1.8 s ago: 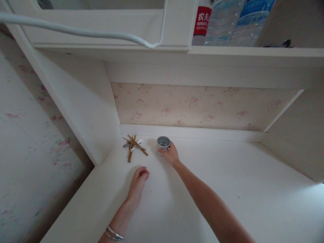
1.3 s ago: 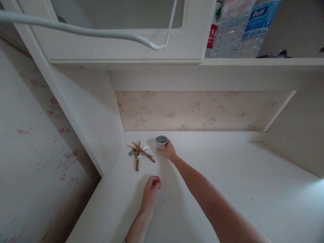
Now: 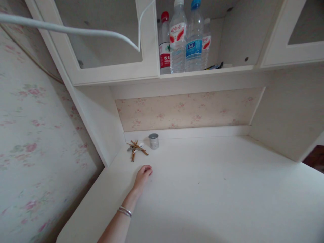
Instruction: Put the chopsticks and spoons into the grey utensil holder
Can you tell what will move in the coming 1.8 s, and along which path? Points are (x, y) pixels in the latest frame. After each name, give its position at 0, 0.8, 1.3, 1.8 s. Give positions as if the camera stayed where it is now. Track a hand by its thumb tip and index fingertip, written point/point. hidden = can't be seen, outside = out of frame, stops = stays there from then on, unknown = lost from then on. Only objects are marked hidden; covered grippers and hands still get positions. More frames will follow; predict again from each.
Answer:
left hand: (152, 170)/(152, 169) (166, 175)/(169, 175) stops

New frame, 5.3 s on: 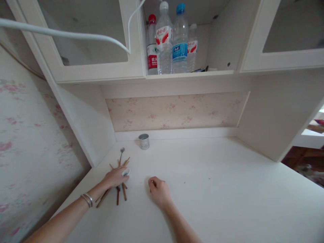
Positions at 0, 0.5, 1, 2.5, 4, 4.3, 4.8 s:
grey perforated utensil holder: (144, 141) (144, 141) (144, 141) (149, 163) (155, 173) stops
pale thin wooden chopstick: hidden hidden (117, 176) (117, 176) (114, 172) (113, 169) (108, 174)
small metal spoon: (122, 155) (122, 155) (121, 151) (117, 164) stops
left hand: (127, 177)/(127, 175) (131, 166)/(128, 162) (132, 152)/(128, 155) (153, 189)/(154, 196) (123, 171)/(117, 179) (127, 170)/(121, 177) (127, 169)/(123, 174)
right hand: (151, 183)/(147, 185) (150, 183)/(147, 186) (149, 180)/(147, 186) (148, 164)/(149, 163) (166, 193)/(167, 189) (165, 193)/(165, 193) (164, 193)/(165, 194)

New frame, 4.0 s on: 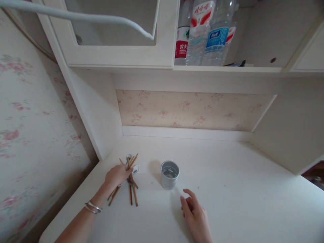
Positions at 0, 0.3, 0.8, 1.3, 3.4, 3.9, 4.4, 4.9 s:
brown wooden chopstick: (134, 187) (134, 187) (135, 183) (136, 177) (172, 159) stops
dark brown wooden chopstick: (130, 187) (130, 187) (130, 187) (130, 187) (130, 187) (135, 188) (150, 142) (179, 153)
left hand: (134, 169)/(127, 176) (138, 168)/(130, 175) (137, 167)/(132, 171) (136, 165)/(135, 171) unknown
right hand: (182, 199)/(182, 194) (181, 199)/(179, 197) (180, 199)/(179, 199) (180, 199)/(178, 199) (130, 173)/(129, 172) (129, 172)/(128, 167) (149, 144)/(149, 137) (180, 147)/(178, 148)

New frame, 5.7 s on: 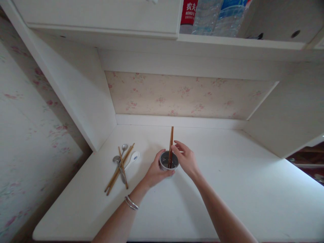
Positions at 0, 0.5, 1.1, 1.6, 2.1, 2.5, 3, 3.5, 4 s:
pale thin wooden chopstick: (123, 167) (123, 167) (124, 168) (131, 160) (164, 129) (169, 142) (171, 148) (171, 149) (169, 151)
left hand: (174, 172)/(165, 150) (171, 176)/(167, 154) (125, 158)/(121, 163) (131, 150)/(129, 156) (164, 123)/(162, 126) (169, 139)/(169, 142) (170, 146)/(170, 151) (171, 149)/(171, 153) (174, 163)/(167, 147)
right hand: (174, 147)/(173, 142) (167, 170)/(171, 154) stops

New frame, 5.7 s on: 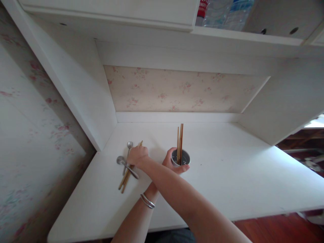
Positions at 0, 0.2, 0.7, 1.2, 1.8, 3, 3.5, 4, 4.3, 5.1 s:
light wooden chopstick: hidden (132, 165) (138, 142) (177, 124) (191, 138) (186, 145) stops
golden wooden chopstick: (131, 171) (131, 171) (131, 171) (131, 171) (131, 171) (131, 171) (131, 171) (131, 171) (131, 171) (137, 152)
left hand: (189, 166)/(177, 149) (189, 166)/(176, 149) (188, 167)/(176, 149) (187, 165)/(177, 148) (188, 166)/(177, 148) (191, 171)/(178, 149) (195, 173)/(183, 151) (192, 175)/(182, 151) (172, 166)/(168, 151) unknown

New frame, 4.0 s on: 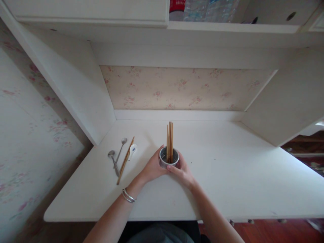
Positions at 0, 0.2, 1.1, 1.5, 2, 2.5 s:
golden wooden chopstick: (125, 159) (125, 159) (127, 146) (128, 139) (160, 125) (167, 140)
left hand: (173, 171)/(168, 147) (156, 161)/(155, 147) unknown

